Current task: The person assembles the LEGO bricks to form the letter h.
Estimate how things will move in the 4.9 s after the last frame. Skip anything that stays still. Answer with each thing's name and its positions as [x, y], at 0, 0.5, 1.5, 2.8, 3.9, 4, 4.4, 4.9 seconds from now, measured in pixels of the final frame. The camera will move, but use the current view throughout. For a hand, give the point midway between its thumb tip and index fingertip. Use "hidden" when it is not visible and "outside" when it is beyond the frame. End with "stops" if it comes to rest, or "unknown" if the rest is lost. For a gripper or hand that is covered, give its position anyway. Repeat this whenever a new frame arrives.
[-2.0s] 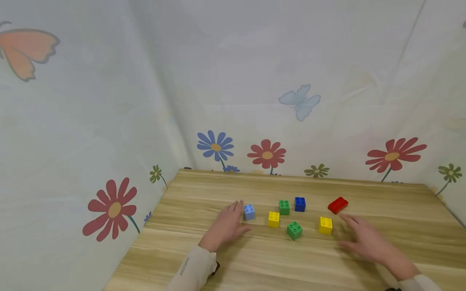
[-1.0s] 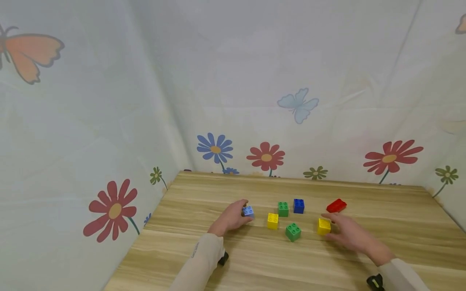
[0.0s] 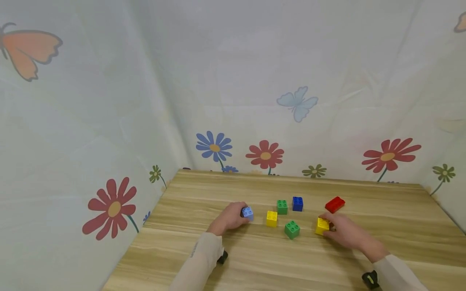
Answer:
light blue square brick: [248, 213] [249, 221] [254, 230] [253, 232] [256, 238] stops
yellow square brick: [322, 226] [322, 232] [304, 238] [266, 239] [255, 226] stops
left hand: [245, 213] [245, 222] [250, 230] stops
right hand: [313, 224] [313, 229] [294, 235] [257, 236] [249, 222] stops

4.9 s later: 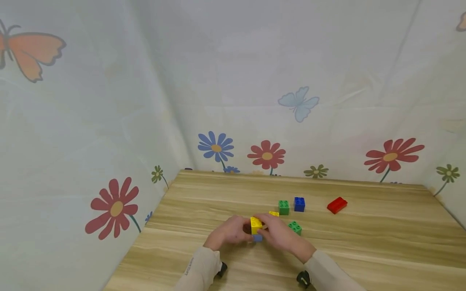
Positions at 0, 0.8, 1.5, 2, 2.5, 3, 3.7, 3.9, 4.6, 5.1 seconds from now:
light blue square brick: [257, 238] [258, 238] [258, 238] [258, 238] [256, 237] [249, 230] [241, 222] stops
yellow square brick: [256, 225] [256, 225] [257, 225] [256, 225] [253, 224] [246, 218] [238, 211] stops
left hand: [252, 232] [251, 231] [251, 232] [251, 232] [250, 231] [243, 224] [234, 216] [230, 219] [246, 230] [264, 221]
right hand: [250, 221] [250, 220] [251, 221] [251, 221] [249, 220] [253, 221] [269, 221] [276, 221] [291, 224] [289, 223]

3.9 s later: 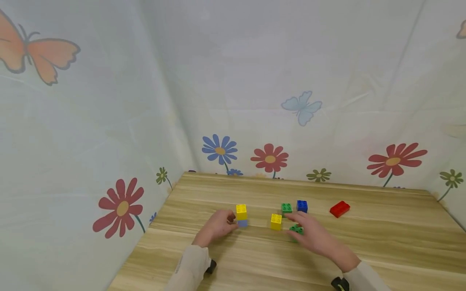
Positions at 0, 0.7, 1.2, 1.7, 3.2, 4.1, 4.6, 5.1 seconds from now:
yellow square brick: [276, 221] [276, 221] [276, 221] [276, 221] [278, 224] [280, 223] [286, 218] [292, 217]
left hand: [233, 221] [249, 232] [267, 223] [271, 218] [274, 222] [275, 220] [281, 216] [287, 215]
right hand: [279, 223] [293, 227] [292, 226] [288, 227] [290, 229] [291, 228] stops

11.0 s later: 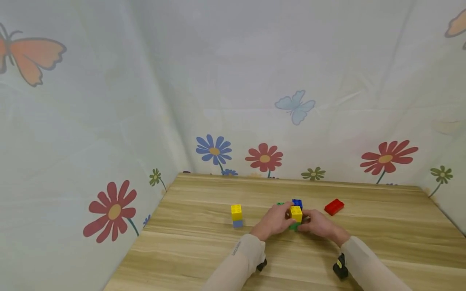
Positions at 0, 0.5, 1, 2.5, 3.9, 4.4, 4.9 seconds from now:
light blue square brick: [237, 223] [237, 223] [237, 223] [237, 223] [239, 225] [242, 227] [249, 229]
yellow square brick: [237, 212] [237, 212] [237, 212] [237, 212] [237, 212] [239, 214] [247, 216]
red flat rectangular brick: [334, 207] [334, 207] [334, 207] [332, 209] [331, 209] [330, 212] [328, 215]
left hand: [289, 211] [289, 212] [283, 215] [227, 221] [234, 211] [236, 214] [244, 216]
right hand: [289, 221] [289, 221] [291, 220] [320, 209] [322, 206] [322, 210] [319, 213]

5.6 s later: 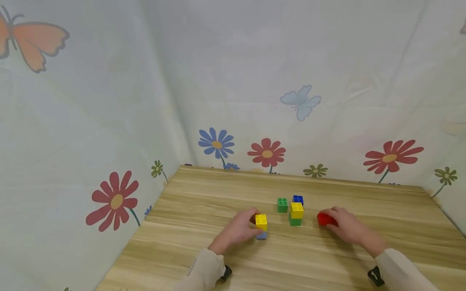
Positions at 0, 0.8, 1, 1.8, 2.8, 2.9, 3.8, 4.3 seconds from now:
light blue square brick: [262, 235] [272, 241] stops
yellow square brick: [261, 222] [272, 228] [273, 228] [273, 229] stops
red flat rectangular brick: [326, 219] [316, 228] [313, 229] [293, 224] [280, 222] stops
left hand: [258, 222] [268, 229] stops
right hand: [316, 217] [307, 225] [303, 227] [281, 223] [270, 221] stops

